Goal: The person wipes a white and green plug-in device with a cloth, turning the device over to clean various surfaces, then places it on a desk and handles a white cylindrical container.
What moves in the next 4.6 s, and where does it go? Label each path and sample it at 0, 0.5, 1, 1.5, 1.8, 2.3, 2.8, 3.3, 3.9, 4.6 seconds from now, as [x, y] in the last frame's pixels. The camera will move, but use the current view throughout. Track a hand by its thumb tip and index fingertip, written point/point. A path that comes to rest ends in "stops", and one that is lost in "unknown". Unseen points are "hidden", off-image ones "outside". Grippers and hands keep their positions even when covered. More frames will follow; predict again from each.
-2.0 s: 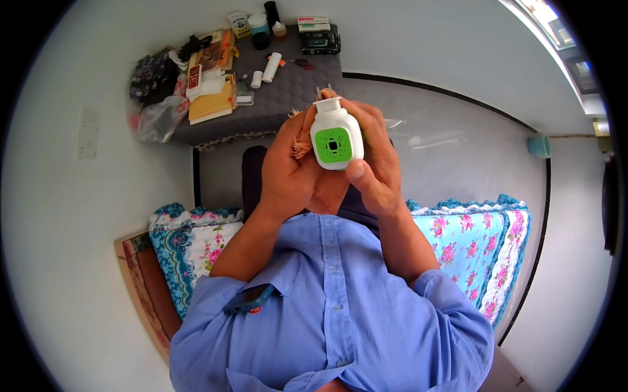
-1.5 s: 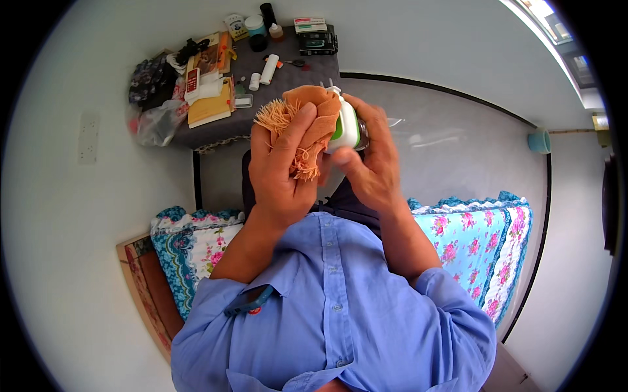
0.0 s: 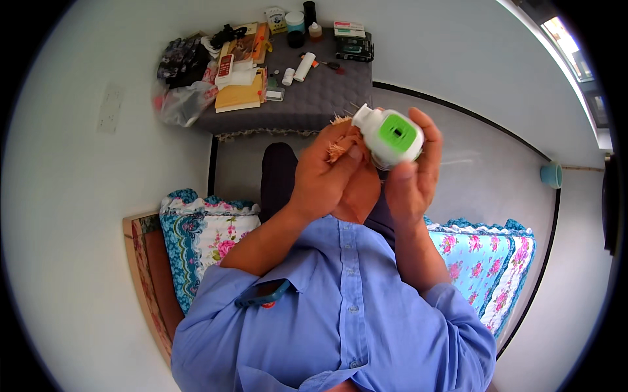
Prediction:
white and green plug-in device: [391, 135] [398, 138] [368, 146] [370, 144] [385, 138] [391, 122] [385, 130] [397, 127] [385, 139] [388, 128]
orange fringed cloth: [353, 169] [362, 186] [339, 137] [339, 143] [343, 134] [350, 152] [347, 133] [348, 143] [343, 154] [341, 152]
left hand: [357, 149]/[360, 125] [362, 160]/[367, 123] [348, 140]/[356, 110] [317, 122]/[333, 98] [341, 149]/[333, 115] [345, 151]/[343, 113] [344, 151]/[339, 119] [336, 130]/[344, 107] [331, 127]/[343, 108] [376, 156]/[364, 107]
right hand: [409, 159]/[410, 106] [441, 141]/[410, 110] [362, 165]/[391, 102] [355, 161]/[387, 111] [371, 160]/[391, 112] [410, 131]/[395, 106] [404, 141]/[387, 117] [416, 148]/[393, 105] [391, 162]/[393, 104] [374, 147]/[408, 117]

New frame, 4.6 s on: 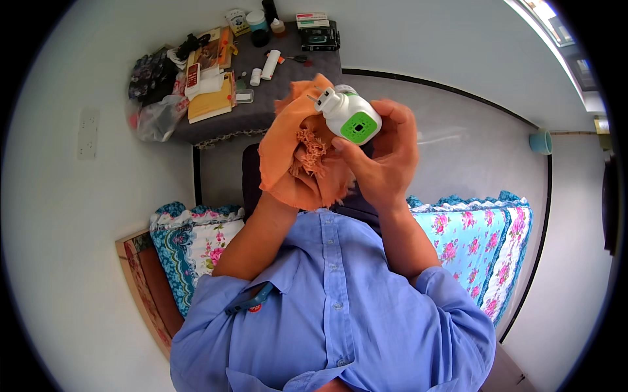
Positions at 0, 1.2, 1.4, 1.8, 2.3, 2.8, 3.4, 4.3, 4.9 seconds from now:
white and green plug-in device: [349, 116] hidden hidden [336, 118] [353, 113] [332, 127] [354, 112] [325, 121] [315, 124]
orange fringed cloth: [302, 149] [326, 119] [331, 117] [304, 135] [317, 131] [298, 125] [316, 123] [292, 118] [284, 112]
left hand: [340, 148]/[321, 98] [327, 149]/[324, 106] [333, 146]/[329, 106] [302, 128]/[301, 101] [324, 142]/[325, 111] [306, 137]/[297, 104] [316, 143]/[303, 104] [289, 134]/[281, 102] [278, 128]/[280, 98]
right hand: [337, 138]/[370, 102] [330, 144]/[340, 108] [324, 143]/[347, 107] [333, 152]/[355, 98] [344, 136]/[368, 97] [320, 153]/[347, 109] [335, 139]/[356, 94] [330, 139]/[353, 96] [322, 151]/[342, 110]

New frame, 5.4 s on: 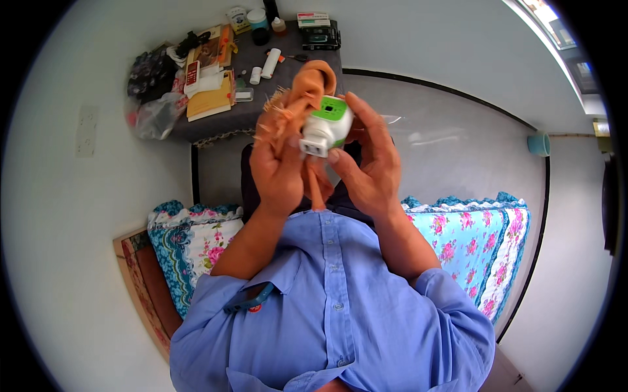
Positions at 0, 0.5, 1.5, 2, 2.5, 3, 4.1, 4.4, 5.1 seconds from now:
white and green plug-in device: [327, 123] [349, 118] [340, 114] [327, 124] [317, 127] [317, 116] [322, 119] [337, 127] [317, 144]
orange fringed cloth: [298, 106] [314, 135] [314, 150] [294, 116] [282, 115] [287, 128] [299, 148] [307, 141] [289, 132]
left hand: [294, 131]/[293, 100] [298, 133]/[305, 101] [308, 137]/[313, 112] [297, 136]/[284, 102] [279, 142]/[276, 102] [276, 128]/[275, 96] [285, 126]/[290, 95] [302, 134]/[306, 106] [264, 122]/[285, 109]
right hand: [329, 148]/[348, 96] [354, 127]/[376, 96] [342, 132]/[357, 102] [326, 153]/[343, 116] [331, 150]/[321, 112] [329, 149]/[342, 109] [344, 129]/[350, 101] [344, 150]/[346, 101] [310, 165]/[325, 115]

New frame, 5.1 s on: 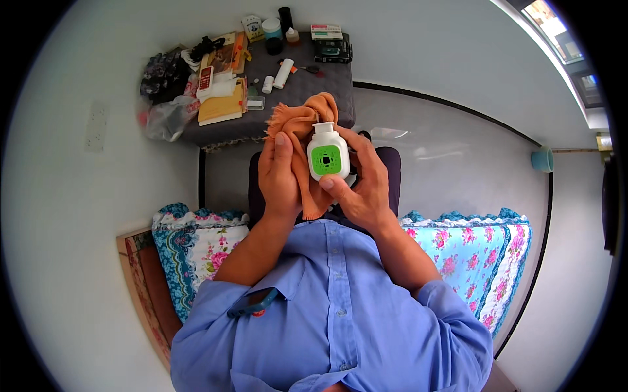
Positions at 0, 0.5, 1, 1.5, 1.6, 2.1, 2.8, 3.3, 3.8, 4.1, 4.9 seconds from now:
white and green plug-in device: [328, 155] [334, 153] [360, 127] [332, 147] [345, 139] [332, 138] [348, 128] [345, 144] [328, 136] [342, 145] [345, 149]
orange fringed cloth: [300, 142] [297, 153] [325, 161] [304, 153] [315, 151] [301, 149] [317, 148] [309, 158] [295, 137] [304, 140] [310, 131]
left hand: [277, 131]/[298, 120] [275, 123]/[307, 112] [312, 145]/[317, 122] [285, 130]/[300, 118] [288, 135]/[309, 117] [293, 135]/[304, 119] [318, 156]/[307, 123] [297, 150]/[305, 127] [287, 137]/[289, 117] [300, 150]/[300, 128] [308, 155]/[304, 132]
right hand: [320, 175]/[336, 127] [333, 174]/[342, 131] [354, 142]/[368, 112] [321, 162]/[341, 130] [337, 150]/[352, 125] [332, 160]/[345, 126] [351, 146]/[363, 122] [333, 167]/[345, 122] [325, 166]/[347, 123] [332, 163]/[356, 135] [347, 158]/[355, 118]

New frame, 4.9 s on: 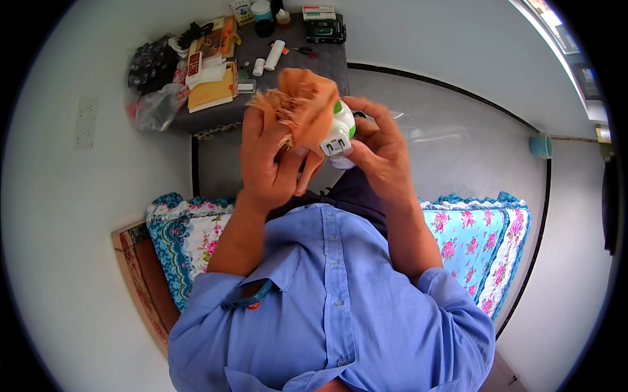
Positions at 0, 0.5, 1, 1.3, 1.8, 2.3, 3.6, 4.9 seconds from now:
white and green plug-in device: [339, 129] [343, 107] [335, 113] [323, 110] [346, 104] hidden [333, 126] [342, 132]
orange fringed cloth: [302, 112] [316, 130] [312, 141] [315, 148] [326, 153] [320, 109] [309, 107] [309, 116]
left hand: [300, 138]/[295, 113] [312, 123]/[312, 111] [303, 121]/[307, 108] [309, 123]/[308, 107] [316, 131]/[322, 116] [324, 144]/[338, 111] [320, 132]/[320, 111] [296, 121]/[302, 102]
right hand: [343, 139]/[349, 97] [344, 121]/[363, 80] [333, 127]/[359, 87] [321, 140]/[350, 97] [330, 128]/[365, 93] [333, 139]/[344, 102] [327, 153]/[353, 98] [328, 153]/[357, 109]

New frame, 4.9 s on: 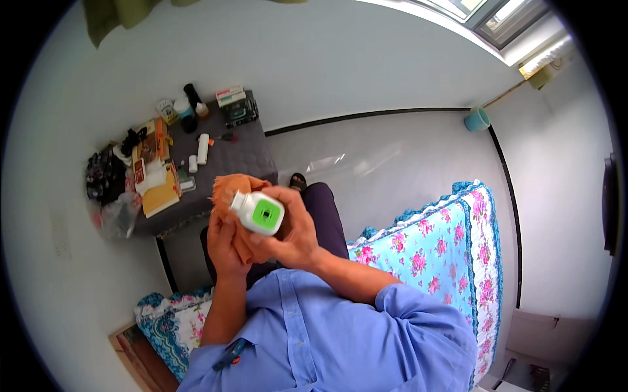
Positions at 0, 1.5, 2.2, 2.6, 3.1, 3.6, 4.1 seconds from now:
white and green plug-in device: [259, 213] [251, 230] [265, 203] [260, 193] [253, 199] [263, 195] [250, 201]
orange fringed cloth: [235, 204] [227, 207] [244, 215] [241, 213] [233, 217] [230, 209] [230, 213]
left hand: [226, 212]/[228, 193] [218, 217]/[216, 202] [246, 219]/[242, 204] [242, 217]/[238, 200] [226, 225]/[225, 203] [254, 222]/[230, 202] [238, 223]/[228, 202]
right hand: [254, 233]/[264, 190] [261, 241]/[254, 211] [246, 223]/[271, 178] [254, 219]/[267, 181] [256, 217]/[258, 176] [263, 217]/[264, 183] [255, 230]/[259, 179]

